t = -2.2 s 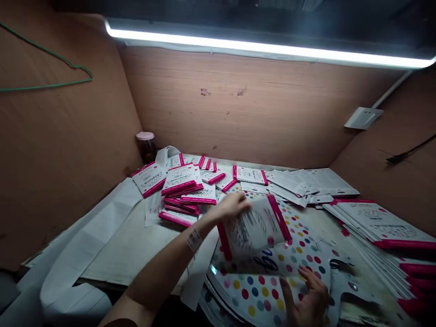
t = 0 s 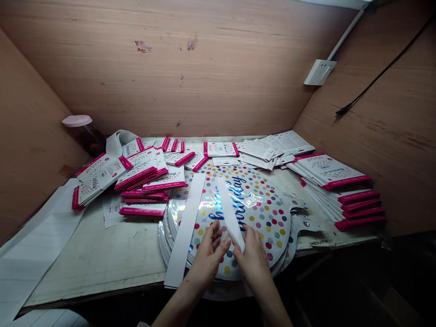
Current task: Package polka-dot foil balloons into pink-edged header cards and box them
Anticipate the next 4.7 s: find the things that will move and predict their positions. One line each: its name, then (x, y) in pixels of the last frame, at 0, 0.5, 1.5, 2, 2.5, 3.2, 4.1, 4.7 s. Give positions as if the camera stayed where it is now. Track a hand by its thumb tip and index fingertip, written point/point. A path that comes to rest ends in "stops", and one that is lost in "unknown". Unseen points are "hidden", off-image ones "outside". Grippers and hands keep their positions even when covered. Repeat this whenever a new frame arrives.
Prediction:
white paper strip: (230, 214) (224, 232) (266, 216) (264, 202) (265, 210) (266, 220) stops
white paper strip: hidden hidden (224, 234) (243, 224) stops
stack of white paper strips: (186, 227) (186, 227) (186, 227) (186, 221) (184, 223) (186, 225) (187, 219) (188, 206)
left hand: (229, 239)/(219, 222) (228, 234)/(216, 222) (230, 237)/(222, 230) (189, 224)/(176, 221) (181, 220)/(175, 221) (183, 219)/(182, 221) (193, 239)/(197, 219) (203, 250)/(207, 227)
right hand: (239, 243)/(241, 227) (232, 241)/(238, 246) (238, 229)/(242, 236) (254, 219)/(259, 218) unknown

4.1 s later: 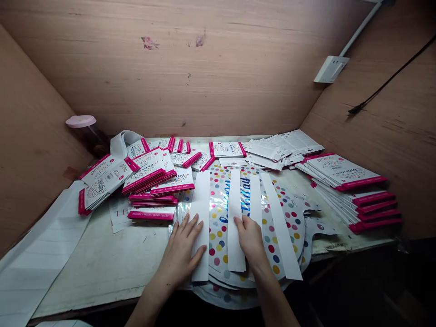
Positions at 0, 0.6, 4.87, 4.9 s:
stack of pink-edged balloon packets: (228, 150) (228, 150) (288, 148) (283, 158)
white paper strip: (235, 220) (239, 224) (238, 211) (238, 211)
stack of white paper strips: (200, 223) (200, 210) (196, 217) (196, 217)
left hand: (206, 243)/(208, 222) (217, 255)/(219, 230) (221, 221)/(203, 192) (222, 221)/(202, 191)
right hand: (237, 215)/(236, 224) (238, 217)/(238, 227) (291, 167)/(291, 171) (288, 179)/(289, 182)

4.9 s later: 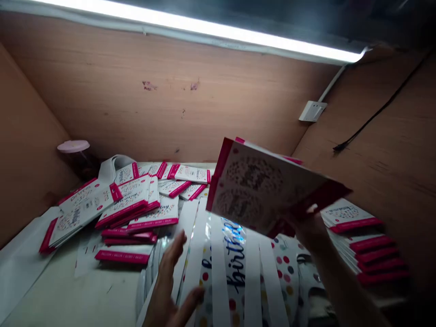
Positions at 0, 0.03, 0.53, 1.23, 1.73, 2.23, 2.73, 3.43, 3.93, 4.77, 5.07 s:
stack of pink-edged balloon packets: (272, 189) (268, 200) (240, 283) (247, 281) (242, 295) (263, 260) (269, 259) stops
white paper strip: (270, 277) (270, 277) (270, 277) (270, 277) (270, 277) (270, 277) (270, 277) (282, 262) (286, 287) (279, 270) (280, 271)
left hand: (194, 279)/(179, 238) (196, 279)/(177, 238) (206, 296)/(198, 261) (210, 291)/(200, 250) (208, 288)/(205, 279) (256, 302)/(260, 263) (267, 308)/(268, 267) (267, 300)/(266, 271) (269, 296)/(265, 269) (269, 303)/(271, 270) (273, 301)/(272, 250)
right hand: (276, 211)/(278, 213) (274, 224)/(277, 227) (268, 313)/(266, 280) (298, 303)/(286, 271) (268, 307)/(272, 296) (278, 257)/(279, 244) (284, 259)/(291, 250) (267, 219)/(265, 220) outside/(280, 304) (275, 262)/(278, 268) (272, 260)/(275, 265)

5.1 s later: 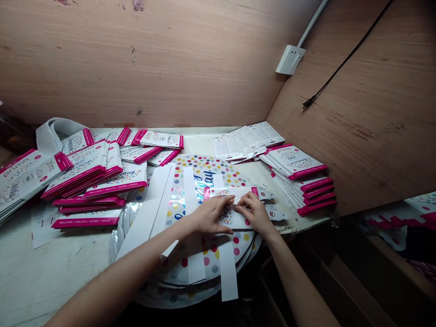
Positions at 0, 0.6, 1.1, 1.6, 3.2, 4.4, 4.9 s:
stack of pink-edged balloon packets: (233, 208) (239, 208) (234, 208) (233, 208) (108, 151) (124, 153) (124, 153)
batch of white-backed balloon packets: (238, 144) (238, 144) (238, 144) (238, 144) (238, 144) (237, 141) (230, 136)
white paper strip: (234, 207) (219, 212) (227, 208) (229, 204) hidden hidden hidden
white barcode sticker: (170, 249) (165, 276) (236, 214) (233, 209) hidden hidden hidden
left hand: (234, 233)/(236, 198) (234, 218)/(234, 192) (232, 217)/(235, 191) (234, 217)/(235, 191) (105, 138)/(97, 139) unknown
right hand: (236, 206)/(239, 209) (190, 256)/(186, 261) (239, 202)/(243, 206) (237, 198)/(241, 194) (226, 221)/(229, 215) (247, 148)/(256, 153) (238, 138)/(243, 138)

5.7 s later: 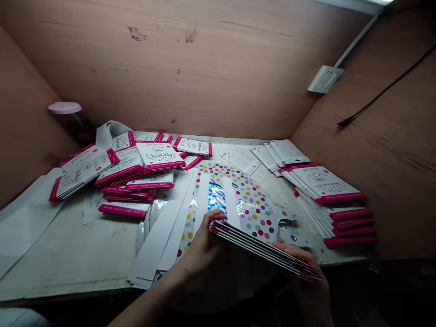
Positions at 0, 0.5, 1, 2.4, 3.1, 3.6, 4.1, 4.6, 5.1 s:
batch of white-backed balloon packets: (262, 247) (261, 230) (252, 223) (281, 247) (282, 250) (270, 248) (259, 251) (228, 226) (229, 225)
single white-backed balloon packet: hidden hidden (273, 189) (262, 181) stops
white paper strip: (233, 213) (233, 213) (233, 213) (233, 213) (233, 213) (233, 213) (233, 213) (233, 213) (235, 242)
left hand: (225, 242)/(222, 215) (221, 238)/(221, 226) (215, 239)/(219, 229) (220, 243)/(225, 233) (226, 246)/(229, 248) (220, 241)/(226, 238) (228, 249)/(229, 236) (208, 226)/(212, 234) (228, 256)/(226, 230)
right hand: (282, 264)/(288, 255) (315, 239)/(321, 239) (309, 206)/(317, 208) (326, 255)/(320, 252) (345, 257)/(348, 256) unknown

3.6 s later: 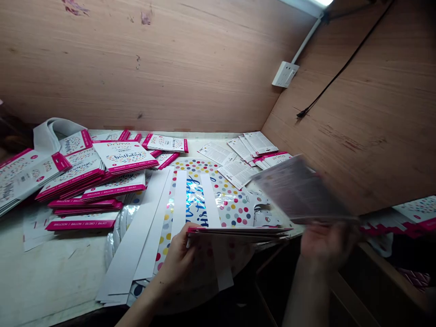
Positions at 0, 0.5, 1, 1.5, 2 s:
batch of white-backed balloon packets: (238, 234) (239, 238) (209, 217) (212, 219) (212, 219)
white paper strip: (214, 218) (214, 218) (214, 218) (215, 235) (211, 220)
left hand: (200, 236)/(205, 232) (207, 243)/(208, 230) (186, 224)/(191, 231) (210, 249)/(207, 224) (208, 250)/(205, 212)

